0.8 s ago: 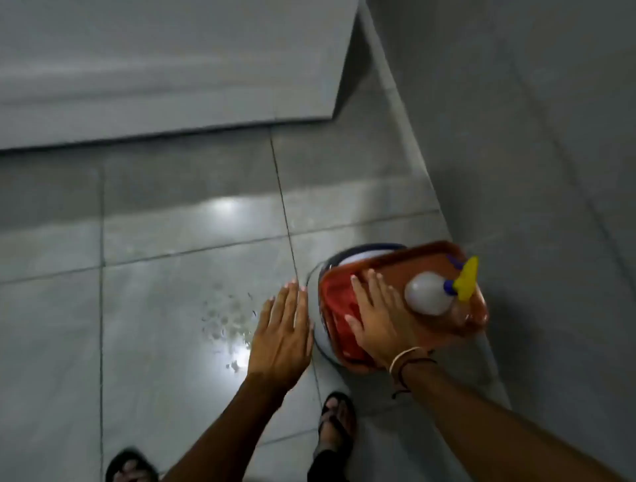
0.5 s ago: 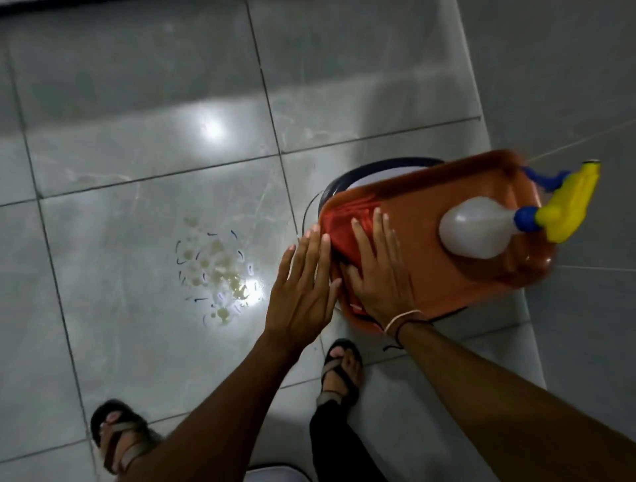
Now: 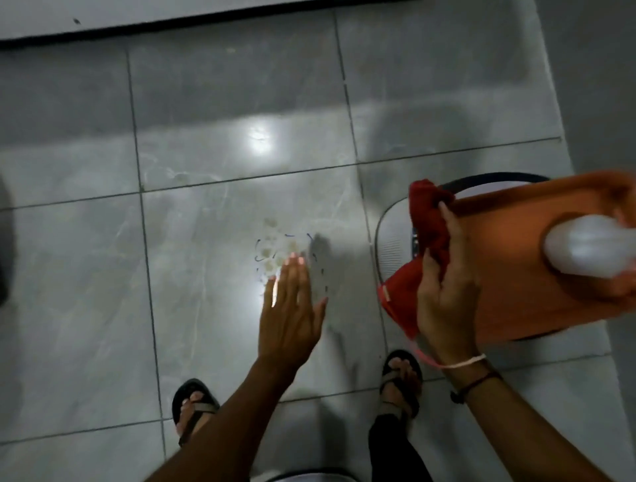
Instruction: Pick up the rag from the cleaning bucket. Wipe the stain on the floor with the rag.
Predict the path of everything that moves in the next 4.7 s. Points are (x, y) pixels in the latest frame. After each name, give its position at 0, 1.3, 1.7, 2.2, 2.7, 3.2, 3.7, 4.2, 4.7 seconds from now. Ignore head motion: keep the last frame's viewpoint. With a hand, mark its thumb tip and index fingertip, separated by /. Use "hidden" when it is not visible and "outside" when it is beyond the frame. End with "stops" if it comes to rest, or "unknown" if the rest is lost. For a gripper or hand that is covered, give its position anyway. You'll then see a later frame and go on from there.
red cloth rag: (421, 260) (284, 208) (278, 350) (300, 312) (292, 278) (259, 224) (291, 243) (297, 285) (290, 318)
left hand: (323, 295)/(299, 263) (208, 300)/(196, 276) stops
right hand: (428, 253)/(444, 204) (272, 211)/(268, 191) (281, 365)/(261, 363) (290, 327)/(277, 306) (277, 290)/(276, 267) (244, 232)/(241, 210) (285, 254)/(275, 236) (296, 294)/(277, 284) (290, 330)/(270, 318)

